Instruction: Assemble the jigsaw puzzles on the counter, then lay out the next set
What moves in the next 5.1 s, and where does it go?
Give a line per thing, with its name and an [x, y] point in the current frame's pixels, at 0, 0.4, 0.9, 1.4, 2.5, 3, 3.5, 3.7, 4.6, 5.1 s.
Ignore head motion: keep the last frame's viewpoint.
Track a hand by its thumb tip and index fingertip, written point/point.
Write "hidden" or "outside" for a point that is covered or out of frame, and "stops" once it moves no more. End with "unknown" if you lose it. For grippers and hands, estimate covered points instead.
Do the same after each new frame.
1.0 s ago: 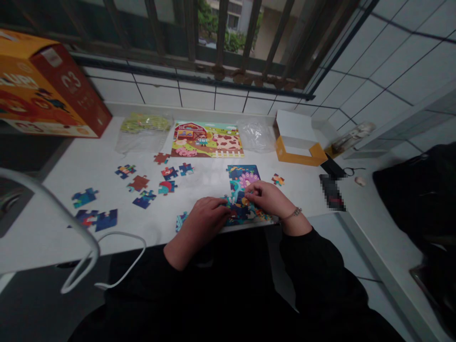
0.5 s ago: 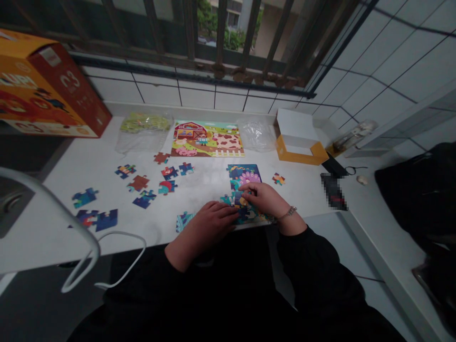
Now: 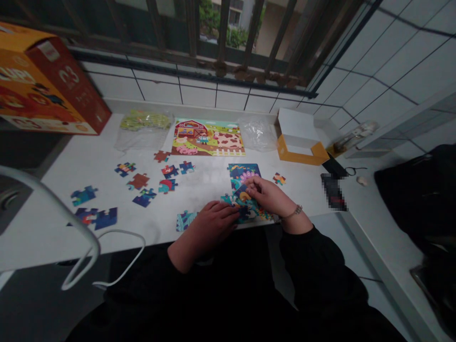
orange and teal puzzle piece: [279, 179] [279, 179] [279, 179] [281, 179] [271, 207] [249, 209] [247, 207] [244, 209] [242, 212] [243, 213]
left hand: [235, 225]/[241, 217] [234, 226]/[241, 216] [232, 222]/[241, 216] [238, 218]/[246, 209] [235, 216]/[239, 212] [235, 216]/[240, 211] [233, 216]/[240, 214] [234, 220]/[243, 219] [234, 226]/[241, 224] [234, 226]/[240, 226]
right hand: [247, 192]/[242, 188] [243, 200]/[241, 193] [244, 196]/[242, 190] [280, 183]/[280, 177] [270, 214]/[268, 202] [255, 215]/[250, 206] [253, 212]/[249, 206] [249, 207]/[246, 201] [248, 210]/[241, 207] [247, 209]/[242, 206]

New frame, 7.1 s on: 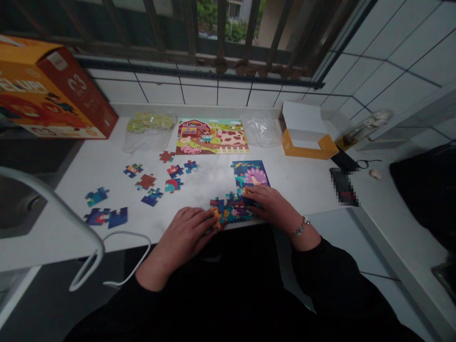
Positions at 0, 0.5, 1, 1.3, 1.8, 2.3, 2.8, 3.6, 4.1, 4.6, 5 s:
blue puzzle piece with yellow fish: [247, 191] [249, 182] [248, 180] [248, 181] [248, 181] [248, 181] [248, 181] [227, 176] [212, 172] [204, 171] [211, 170]
orange and teal puzzle piece: [217, 219] [233, 222] [241, 216] [242, 216] [243, 216] [243, 216] [240, 215] [219, 205] [207, 200] [203, 199] [211, 196]
blue puzzle piece with brown patch: [239, 193] [239, 187] [239, 185] [239, 184] [238, 187] [239, 188] [238, 190] [213, 185] [199, 181] [193, 180] [199, 178]
left hand: [214, 230]/[219, 221] [229, 233]/[235, 225] [239, 227]/[244, 218] [240, 223]/[244, 216] [240, 224]/[245, 216] [240, 224]/[246, 215] [226, 225]/[230, 212] [192, 229]/[192, 213] stops
right hand: [249, 207]/[242, 196] [249, 195]/[244, 191] [251, 195]/[244, 190] [253, 196]/[242, 192] [251, 199]/[240, 194] [251, 201]/[239, 196] [248, 212]/[239, 194] [223, 214]/[215, 195] [216, 201]/[203, 190] [212, 201]/[200, 189] [219, 201]/[209, 188]

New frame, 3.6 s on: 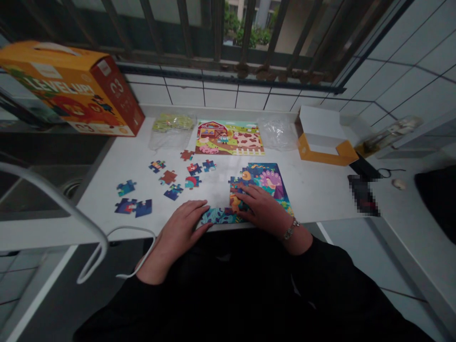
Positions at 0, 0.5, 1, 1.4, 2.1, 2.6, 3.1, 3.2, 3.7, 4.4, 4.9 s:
blue puzzle piece with yellow fish: [246, 175] [232, 171] [226, 169] [234, 168] [234, 168] [234, 168] [234, 168] [234, 168] [238, 169] [237, 168] [240, 169]
orange and teal puzzle piece: [235, 202] [224, 198] [220, 196] [227, 194] [228, 193] [229, 193] [232, 198] stops
blue puzzle piece with brown patch: [234, 182] [222, 178] [218, 176] [224, 175] [229, 177] stops
left hand: [210, 223]/[211, 208] [209, 224]/[211, 209] [210, 224]/[212, 209] [210, 223]/[212, 209] [225, 214]/[227, 201] [223, 207]/[230, 200] [226, 209]/[233, 206] stops
right hand: [239, 212]/[232, 193] [232, 199]/[221, 187] [228, 199]/[218, 187] [235, 199]/[226, 186] [237, 199]/[237, 197] [239, 198]/[240, 198] [242, 201]/[243, 202] [242, 202]/[243, 202] [246, 180]/[240, 164] [246, 181]/[237, 162] [247, 180]/[243, 162]

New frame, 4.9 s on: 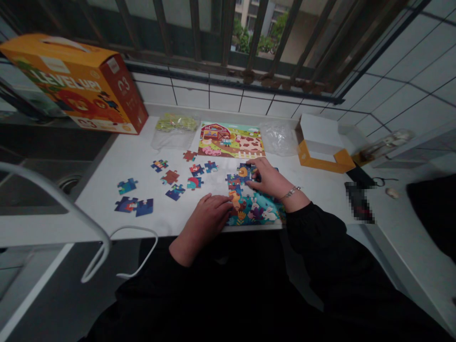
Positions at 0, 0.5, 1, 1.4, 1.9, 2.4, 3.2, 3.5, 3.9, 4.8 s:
blue puzzle piece with yellow fish: [244, 172] [243, 174] [245, 175] [246, 174] [245, 173] [241, 172] [252, 168] [258, 170] stops
left hand: [227, 213]/[233, 208] [237, 207]/[239, 198] [236, 207]/[240, 201] [234, 205]/[239, 201] [236, 205]/[240, 201] [238, 206]/[239, 204] stops
right hand: [249, 183]/[245, 165] [246, 189]/[243, 177] [246, 189]/[241, 172] [247, 188]/[240, 165] [249, 181]/[245, 172] [269, 180]/[270, 173] [254, 174]/[250, 163] [243, 190]/[236, 186] [241, 191]/[235, 188] [243, 187]/[243, 188]

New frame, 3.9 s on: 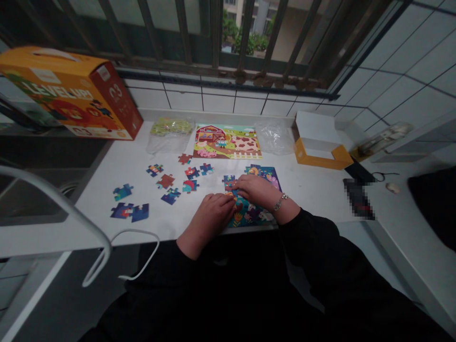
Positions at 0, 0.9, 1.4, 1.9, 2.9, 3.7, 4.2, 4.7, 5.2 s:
blue puzzle piece with yellow fish: [253, 171] [253, 171] [253, 171] [253, 171] [250, 174] [229, 171] [231, 172] [255, 172] [269, 190]
left hand: [235, 208]/[235, 206] [235, 209]/[235, 207] [235, 209]/[234, 207] [236, 209]/[237, 205] [237, 200]/[236, 185] [237, 200]/[236, 184] [238, 200]/[236, 184] [237, 201]/[236, 187] [235, 196]/[234, 187]
right hand: [237, 192]/[231, 190] [239, 188]/[240, 189] [241, 192]/[239, 192] [245, 184]/[244, 186] [252, 181]/[250, 176] [232, 174]/[229, 176] [235, 174]/[229, 168] [263, 171]/[261, 165] [276, 190]/[275, 185]

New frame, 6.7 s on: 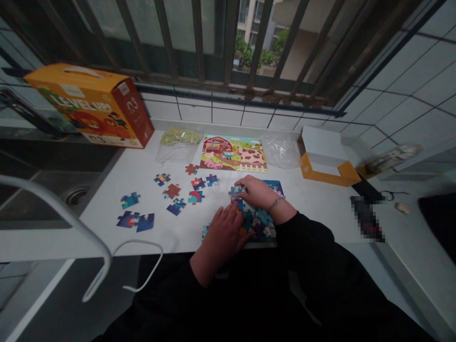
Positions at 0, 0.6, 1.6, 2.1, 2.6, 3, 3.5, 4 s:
blue puzzle piece with brown patch: [236, 192] [236, 194] [236, 193] [234, 188] [224, 204] [224, 204] [226, 197] [225, 194]
left hand: [252, 233]/[245, 215] [252, 234]/[244, 219] [252, 233]/[244, 220] [252, 234]/[245, 219] [218, 215]/[222, 205] [226, 208]/[225, 202] [230, 201]/[230, 195] [228, 202]/[232, 199]
right hand: [239, 195]/[235, 187] [239, 192]/[237, 192] [236, 191]/[237, 190] [237, 188]/[237, 186] [231, 194]/[229, 194] [243, 212]/[239, 210] [241, 218]/[237, 218] [241, 218]/[237, 217]

